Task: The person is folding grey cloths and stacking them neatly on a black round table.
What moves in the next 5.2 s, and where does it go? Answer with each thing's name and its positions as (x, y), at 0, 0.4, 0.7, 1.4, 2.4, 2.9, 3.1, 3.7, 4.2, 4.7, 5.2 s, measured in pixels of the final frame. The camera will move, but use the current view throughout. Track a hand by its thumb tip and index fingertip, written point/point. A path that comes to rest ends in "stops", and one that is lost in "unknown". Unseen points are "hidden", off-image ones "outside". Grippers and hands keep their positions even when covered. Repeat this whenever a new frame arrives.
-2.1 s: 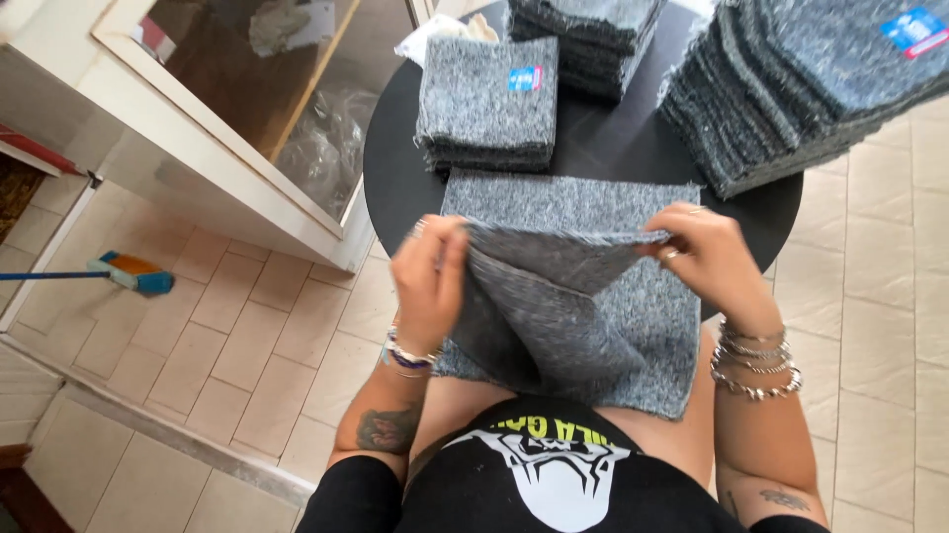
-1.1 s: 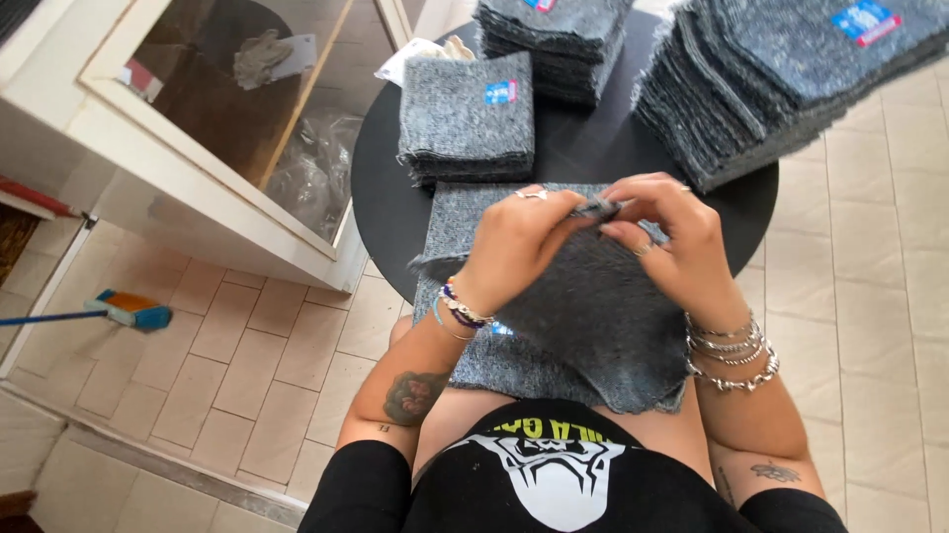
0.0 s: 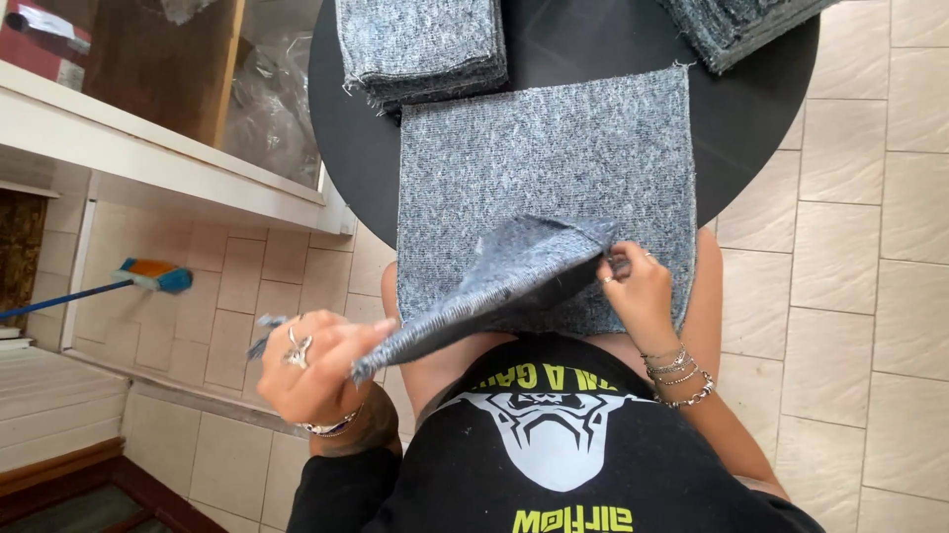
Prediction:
grey cloth with blue and pink label: (497, 289) (454, 316) (441, 306) (477, 214) (539, 185) (543, 189) stops
left hand: (372, 354)/(386, 326) (283, 350)/(289, 333) (209, 325)/(226, 317) (271, 177)/(261, 197) (420, 246)/(407, 239) (421, 252)/(413, 252) (418, 251)/(410, 253) (416, 230)/(420, 222) (422, 220)/(424, 209) (520, 207)/(519, 180) (534, 213)/(518, 174)
right hand: (599, 264)/(610, 254) (652, 273)/(647, 258) (664, 260)/(663, 269) (713, 148)/(714, 134) (657, 230)/(671, 224) (664, 242)/(680, 234) (662, 245)/(676, 236) (663, 235)/(671, 237) (663, 232)/(671, 237) (515, 204)/(518, 177) (546, 143)/(562, 112)

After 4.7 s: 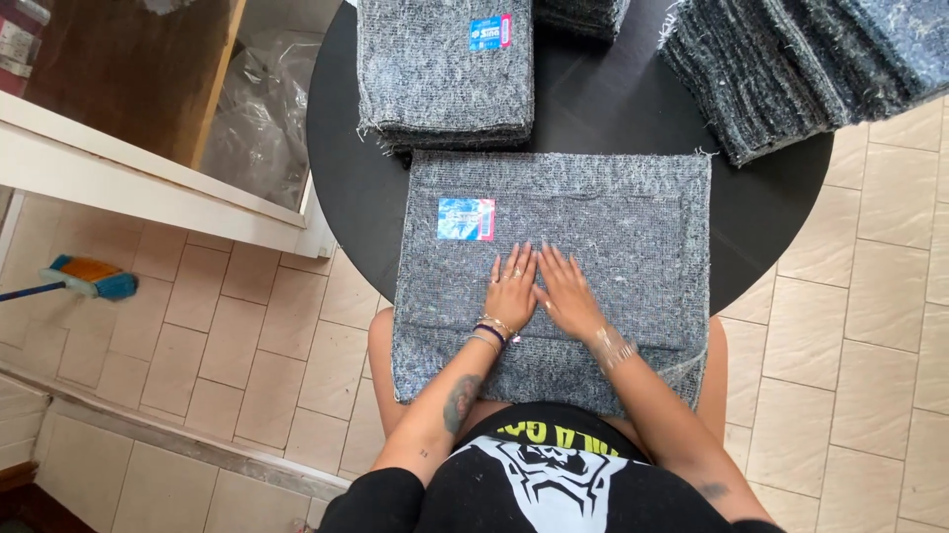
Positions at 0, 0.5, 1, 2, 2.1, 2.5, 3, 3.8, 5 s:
grey cloth with blue and pink label: (549, 266) (549, 266) (549, 266) (567, 346) (558, 358) (554, 294) (555, 286) (555, 286) (542, 291)
left hand: (535, 283)/(535, 254) (548, 291)/(535, 249) (502, 338)/(487, 288) (364, 317)/(363, 307) (370, 293)/(371, 287) (466, 241)/(452, 216) (546, 291)/(541, 259) (484, 246)/(465, 216) (422, 290)/(406, 286)
right hand: (535, 288)/(538, 257) (571, 225)/(587, 194) (611, 346)/(634, 299) (785, 350)/(791, 339) (774, 319)/(782, 313) (649, 280)/(666, 248) (548, 251)/(564, 219) (642, 267)/(667, 238) (656, 335)/(654, 307)

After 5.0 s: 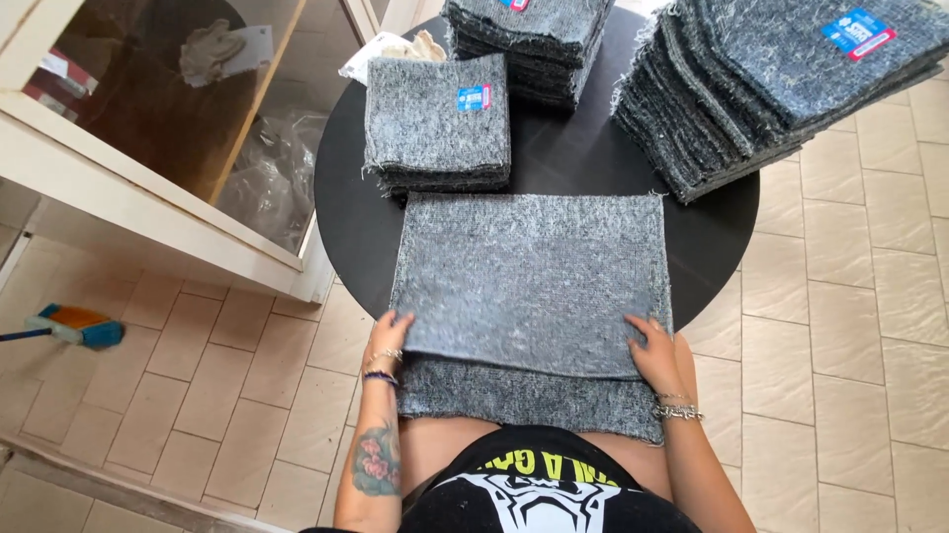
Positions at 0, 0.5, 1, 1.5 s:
grey cloth with blue and pink label: (522, 303) (494, 296) (541, 301) (542, 305)
left hand: (413, 312)/(398, 311) (418, 296)/(403, 295) (557, 349)/(548, 348) (512, 303)/(500, 275)
right hand: (626, 339)/(622, 315) (584, 347)/(590, 322) (579, 309)/(570, 312) (582, 312)/(586, 309)

